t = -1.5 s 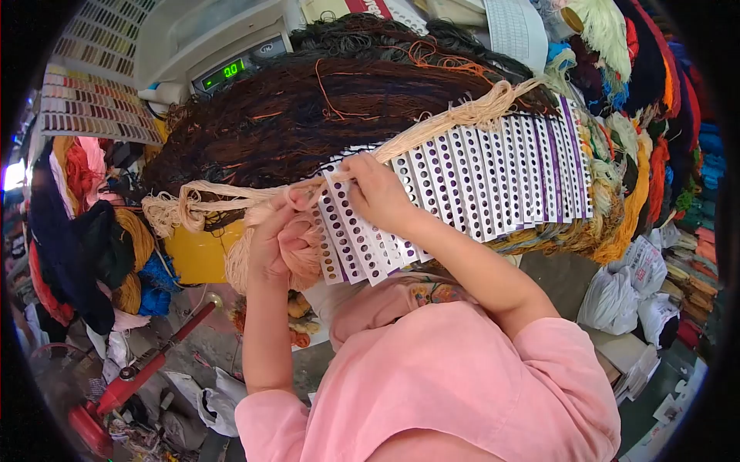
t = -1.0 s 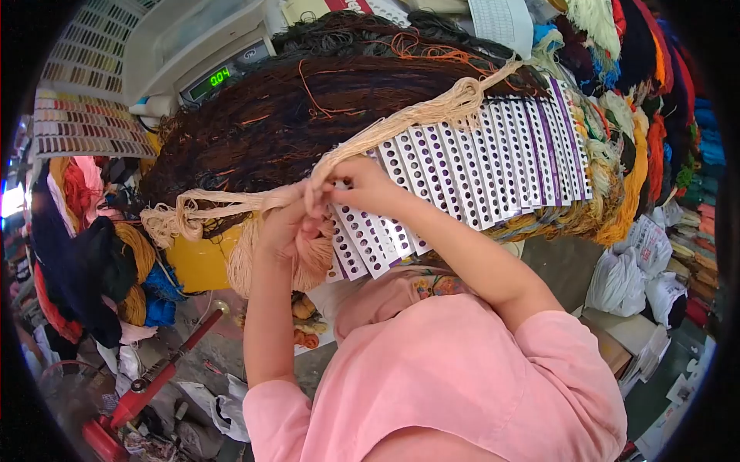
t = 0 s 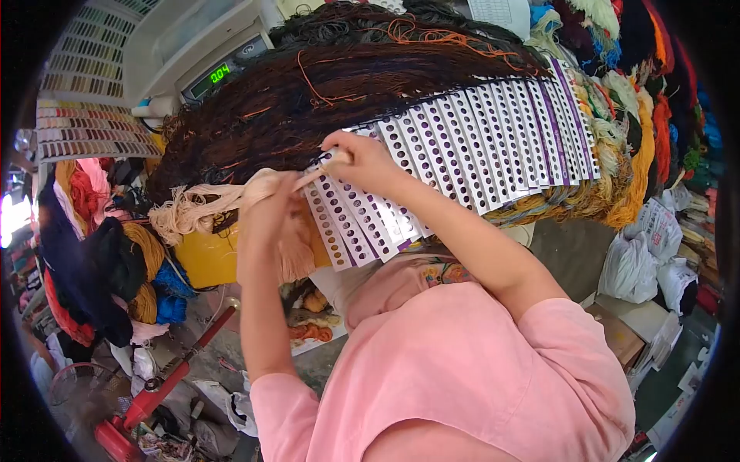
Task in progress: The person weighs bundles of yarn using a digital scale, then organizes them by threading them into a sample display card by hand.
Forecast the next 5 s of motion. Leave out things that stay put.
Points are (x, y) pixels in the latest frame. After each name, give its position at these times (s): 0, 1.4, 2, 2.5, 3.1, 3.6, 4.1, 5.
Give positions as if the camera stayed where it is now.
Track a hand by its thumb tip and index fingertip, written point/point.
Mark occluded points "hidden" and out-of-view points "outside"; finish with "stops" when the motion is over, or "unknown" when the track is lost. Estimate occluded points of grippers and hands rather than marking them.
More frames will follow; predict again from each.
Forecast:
large peach yarn hank: (289, 240) (270, 315) (225, 312) (248, 298) (296, 217) (310, 228) (322, 226) (221, 256)
peach yarn strand bundle: (303, 180) (241, 189) (241, 189) (241, 189) hidden hidden hidden hidden
peach yarn strand bundle: hidden (398, 231) (475, 76) (557, 114) (478, 93) (472, 100) (464, 101) (261, 187)
white and purple punched card: hidden hidden hidden hidden (376, 207) (361, 206) (375, 204) (376, 203)
left hand: (288, 180)/(294, 180) (196, 327)/(211, 332) (173, 350)/(173, 342) (223, 259)/(231, 260) (335, 166)/(341, 163) (310, 169)/(314, 167) (331, 176)/(335, 157) (175, 211)/(187, 215)
right hand: (331, 169)/(327, 154) (548, 101)/(526, 90) (648, 43)/(648, 49) (530, 43)/(520, 41) (355, 182)/(347, 153) (359, 175)/(354, 152) (360, 158)/(359, 144) (343, 169)/(339, 165)

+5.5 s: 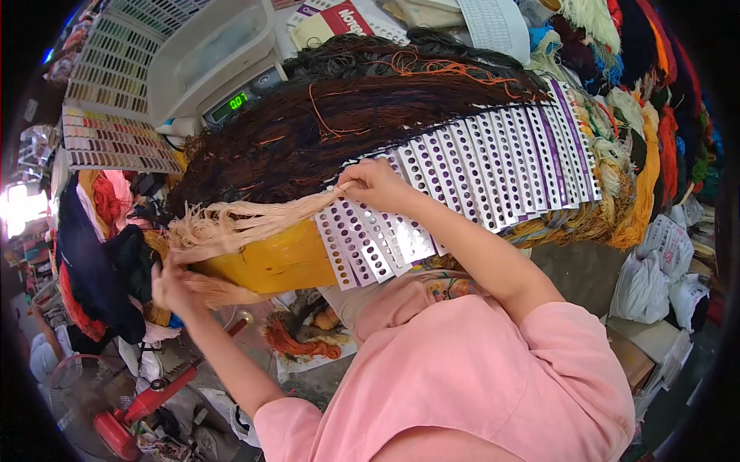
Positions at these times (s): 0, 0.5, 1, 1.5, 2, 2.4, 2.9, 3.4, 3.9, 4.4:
large peach yarn hank: (202, 286) (306, 237) (202, 291) (284, 289) (291, 286) (291, 285) (292, 285) (260, 298) (238, 341) (326, 236)
peach yarn strand bundle: (260, 225) (280, 209) (252, 212) (252, 212) (252, 212) hidden hidden hidden hidden hidden
peach yarn strand bundle: hidden hidden hidden hidden (311, 243) (311, 229) (331, 226) (388, 227) (519, 145) (496, 123)
left hand: (168, 259)/(166, 252) (320, 195)/(325, 197) (152, 269)/(161, 252) (231, 266)/(258, 233) (236, 264)/(263, 233) (247, 264)/(273, 233) (251, 260)/(267, 240) (191, 299)/(198, 313) (192, 361)/(191, 362) (347, 174)/(349, 180)
right hand: (345, 192)/(344, 190) (350, 180)/(347, 169) (349, 198)/(341, 173) (313, 267)/(304, 265) (326, 256)/(322, 258) (331, 235)/(325, 236) (350, 206)/(340, 211) (450, 186)/(443, 171) unknown

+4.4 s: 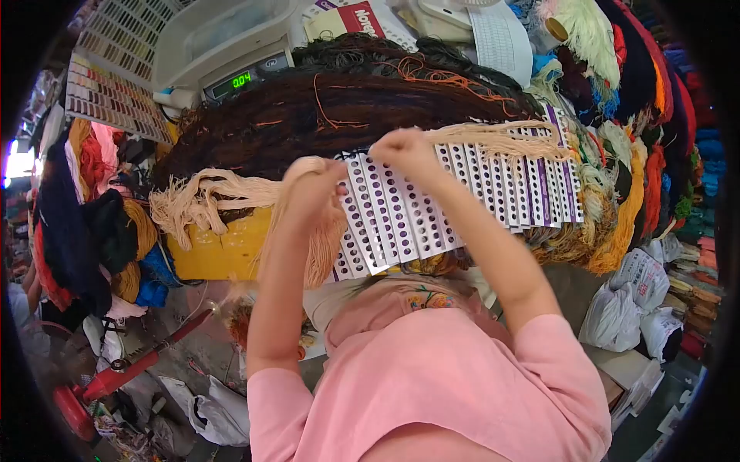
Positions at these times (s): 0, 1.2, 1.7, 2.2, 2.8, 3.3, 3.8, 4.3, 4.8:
large peach yarn hank: (310, 225) (321, 228) (330, 229) (250, 239) (302, 226) (198, 256) (284, 265) (258, 287) (226, 282)
peach yarn strand bundle: (491, 136) (462, 141) (420, 142) (278, 183) (273, 181) (255, 178) (255, 178) hidden hidden
peach yarn strand bundle: hidden hidden hidden hidden hidden hidden (299, 229) (361, 214) (566, 94)
left hand: (340, 166)/(341, 172) (317, 177)/(324, 173) (337, 173)/(342, 172) (203, 187)/(216, 195) (333, 176)/(338, 176) (143, 217)/(159, 199) (234, 235)/(267, 241) (194, 258)/(209, 271) (237, 214)/(249, 208)
right hand: (379, 154)/(379, 153) (366, 186)/(366, 166) (374, 172)/(364, 169) (357, 177)/(357, 174) (361, 163)/(357, 160) (352, 187)/(349, 157) (313, 237)/(310, 238) (434, 152)/(418, 151) (489, 101)/(483, 97)

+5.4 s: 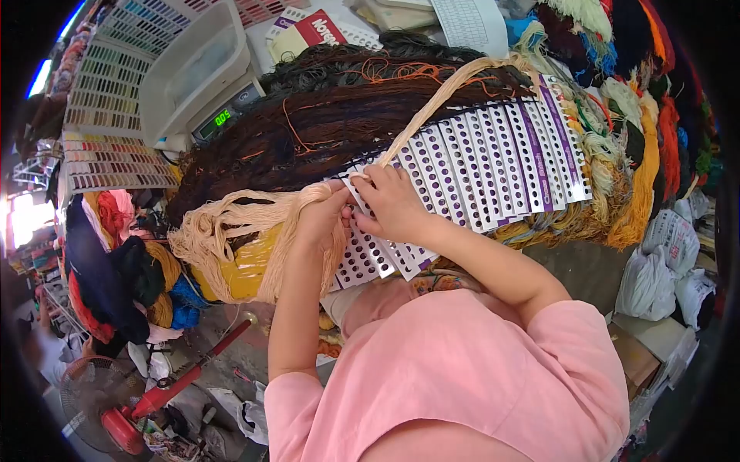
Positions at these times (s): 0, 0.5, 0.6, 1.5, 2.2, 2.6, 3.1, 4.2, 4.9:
large peach yarn hank: (298, 237) (318, 239) (322, 240) (337, 244) (239, 267) (301, 247) (238, 282) (279, 287) (280, 294)
peach yarn strand bundle: (439, 98) (437, 101) (435, 100) (428, 105) (279, 203) (276, 200) (255, 211) (255, 211) hidden
white and purple punched card: (382, 231) (378, 227) (376, 226) (399, 226) (380, 228) (382, 229) (376, 232) hidden hidden
left hand: (347, 188)/(351, 188) (309, 184)/(316, 185) (320, 181)/(325, 184) (345, 185)/(351, 184) (212, 222)/(216, 210) (306, 192)/(311, 194) (183, 263)/(197, 239) (228, 268)/(259, 251) (233, 273)/(265, 256)
right hand: (363, 206)/(358, 179) (364, 188)/(363, 172) (362, 191)/(362, 174) (354, 188)/(350, 180) (351, 183)/(347, 180) (352, 184)/(350, 171) (346, 199)/(341, 174) (318, 253)/(313, 253) (326, 252)/(323, 254)

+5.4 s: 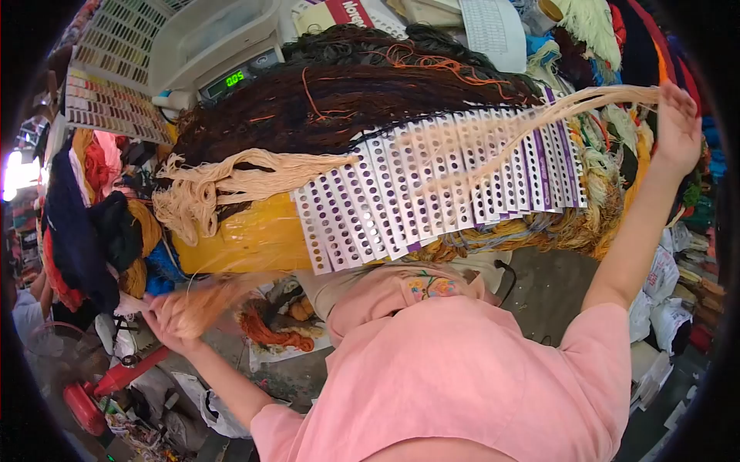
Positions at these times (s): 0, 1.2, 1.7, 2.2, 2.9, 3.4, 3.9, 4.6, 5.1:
large peach yarn hank: (202, 306) (322, 191) (338, 208) (335, 206) (340, 208) (251, 214) (271, 225) (308, 238) (305, 237)
peach yarn strand bundle: (532, 125) (488, 86) (479, 93) (462, 99) (446, 95) (302, 158) (311, 168) (283, 162) (283, 162)
left hand: (151, 301)/(156, 306) (371, 159)/(377, 157) (355, 157)/(356, 156) (346, 160)/(355, 146) (350, 147)/(354, 154) (231, 168)/(236, 161) (253, 170)/(261, 173) (266, 202)/(300, 207) (258, 210)/(292, 222)
right hand: (676, 108)/(671, 97) (386, 182)/(388, 150) (392, 167)/(393, 150) (393, 156)/(393, 141) (385, 153)/(380, 152) (377, 158)/(372, 155) (374, 167)/(371, 143) (344, 205)/(341, 207) (359, 209)/(355, 215)

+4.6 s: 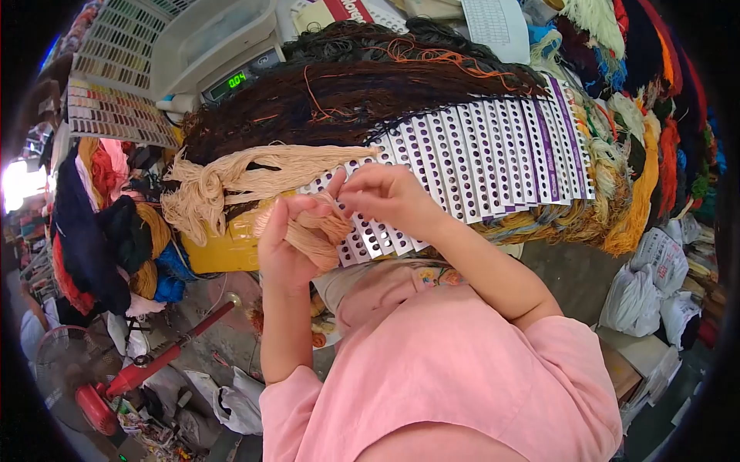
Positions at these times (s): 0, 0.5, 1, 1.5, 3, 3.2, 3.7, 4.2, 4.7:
large peach yarn hank: (312, 237) (309, 235) (243, 241) (314, 175) (362, 184) (357, 189) (359, 206) (365, 194) (354, 207)
peach yarn strand bundle: (333, 204) (340, 207) (564, 82) (510, 80) (510, 86) (502, 91) (499, 96) stops
left hand: (270, 202)/(303, 206) (263, 210)/(296, 221) (214, 210)/(224, 214) (318, 96)/(323, 96) (383, 143)/(385, 142) (372, 143)/(374, 145) (356, 155)/(366, 137) (364, 147)/(370, 122) (344, 157)/(347, 140)
right hand: (349, 203)/(345, 205) (364, 206)/(359, 212) (609, 68)/(596, 64) (418, 140)/(423, 138) (413, 159)/(414, 143) (409, 162)/(410, 143) (420, 151)/(419, 136) (427, 140)/(427, 125) (422, 143)/(420, 127)

